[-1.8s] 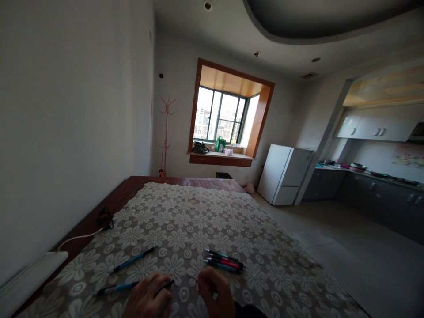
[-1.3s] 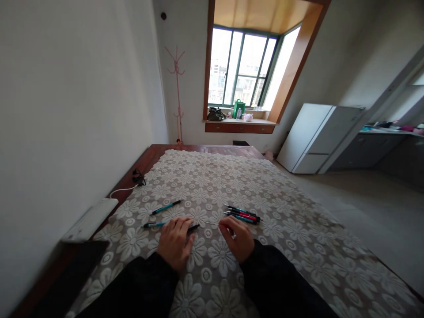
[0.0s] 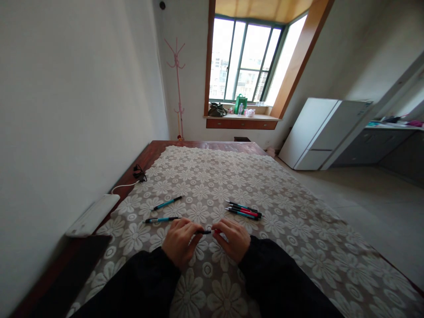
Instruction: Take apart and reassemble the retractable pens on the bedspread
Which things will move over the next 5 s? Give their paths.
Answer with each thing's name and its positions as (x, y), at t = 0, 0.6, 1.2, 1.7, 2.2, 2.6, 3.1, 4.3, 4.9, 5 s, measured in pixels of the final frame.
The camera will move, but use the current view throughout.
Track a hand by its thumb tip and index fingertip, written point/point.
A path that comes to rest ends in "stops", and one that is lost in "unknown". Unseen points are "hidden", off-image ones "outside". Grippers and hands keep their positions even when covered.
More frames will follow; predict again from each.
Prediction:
right hand: (214, 234)/(212, 231) (213, 236)/(211, 237) (213, 235)/(212, 238) (211, 237)/(212, 235) (212, 235)/(213, 235) (213, 233)/(214, 236) (213, 234)/(215, 239) (214, 237)/(212, 234) (220, 233)/(224, 205) (218, 238)/(220, 208)

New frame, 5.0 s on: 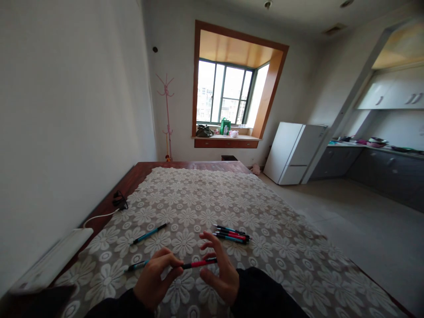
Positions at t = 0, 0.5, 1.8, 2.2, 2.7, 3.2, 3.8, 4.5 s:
red and black pen: (198, 263) (197, 262) (228, 244) stops
teal and black pen: (138, 266) (138, 266) (187, 262) (193, 262) (191, 271) (193, 270) (191, 280) (193, 274)
left hand: (181, 267)/(181, 269) (181, 263)/(182, 262) (178, 257)/(174, 250) (184, 264)/(182, 262) (181, 264)/(180, 274) (188, 271)/(187, 270) (186, 269)/(178, 290) (189, 273)/(188, 268)
right hand: (204, 271)/(207, 235) (204, 261)/(202, 262) (200, 272)/(198, 256) (207, 257)/(209, 263) (208, 258)/(212, 273) (203, 270)/(205, 273) (203, 275)/(204, 278) (204, 271)/(204, 274)

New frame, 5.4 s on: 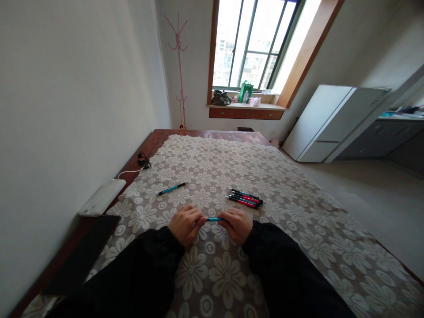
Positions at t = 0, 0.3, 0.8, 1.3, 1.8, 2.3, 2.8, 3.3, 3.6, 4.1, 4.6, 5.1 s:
teal and black pen: (213, 220) (215, 218) (231, 206) (223, 218) (224, 220) (221, 222) (221, 225) (224, 226) (234, 207) (232, 207) (230, 207) (229, 206)
black pen grip section: hidden (202, 218) (196, 214) (196, 215) (195, 208) hidden hidden hidden hidden hidden hidden hidden
thin white ink refill: hidden (207, 218) (210, 216) (212, 216) (215, 211) (213, 209) (215, 211) (216, 211) (221, 211) (217, 212) (217, 217) (216, 216)
left hand: (206, 220)/(205, 221) (204, 219)/(206, 218) (197, 216)/(200, 213) (203, 216)/(200, 214) (195, 210)/(195, 206) (197, 216)/(205, 211) (201, 218)/(207, 215) (203, 222)/(205, 215) (202, 222)/(205, 219) (203, 223)/(208, 218) (203, 222)/(205, 219) (204, 218)/(204, 218)
right hand: (218, 221)/(217, 223) (219, 220)/(218, 220) (235, 205)/(232, 203) (226, 216)/(222, 216) (226, 217)/(223, 218) (222, 223)/(221, 219) (225, 215)/(224, 217) (226, 226)/(223, 224) (236, 208)/(234, 207) (230, 216)/(228, 215) (231, 216)/(229, 216) (230, 213)/(226, 215)

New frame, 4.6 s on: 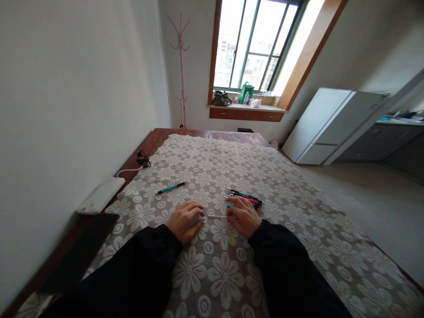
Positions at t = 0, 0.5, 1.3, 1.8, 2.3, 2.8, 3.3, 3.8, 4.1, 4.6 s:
teal and black pen: (229, 207) (228, 205) (228, 211) (218, 218) (216, 224) (220, 215) (222, 214) (221, 221) (231, 210) (219, 219)
thin white ink refill: (216, 216) (214, 215) (211, 211) (208, 219) (208, 224) (211, 216) (212, 216) (213, 220) (213, 222) (213, 227)
right hand: (230, 216)/(228, 216) (229, 213)/(225, 214) (230, 212)/(227, 211) (222, 219)/(218, 218) (217, 225)/(214, 223) (222, 216)/(218, 217) (223, 215)/(220, 215) (225, 218)/(218, 219) (236, 208)/(229, 209) (223, 219)/(218, 218)

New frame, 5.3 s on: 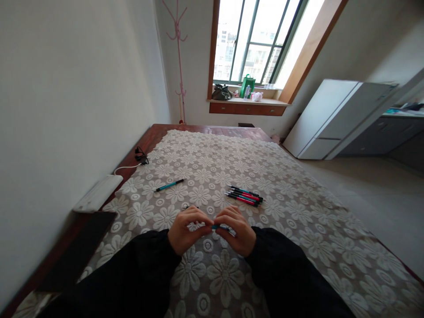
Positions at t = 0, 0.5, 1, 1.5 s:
teal and black pen: (217, 227) (237, 205) (240, 206) (232, 207)
thin white ink refill: (217, 223) (219, 221) (211, 214) (212, 208)
left hand: (213, 229)/(214, 225) (208, 227)/(208, 225) (201, 215)/(203, 216) (199, 211)/(201, 212)
right hand: (215, 229)/(213, 227) (240, 205)/(237, 201) (241, 202)/(241, 195) (234, 208)/(226, 206)

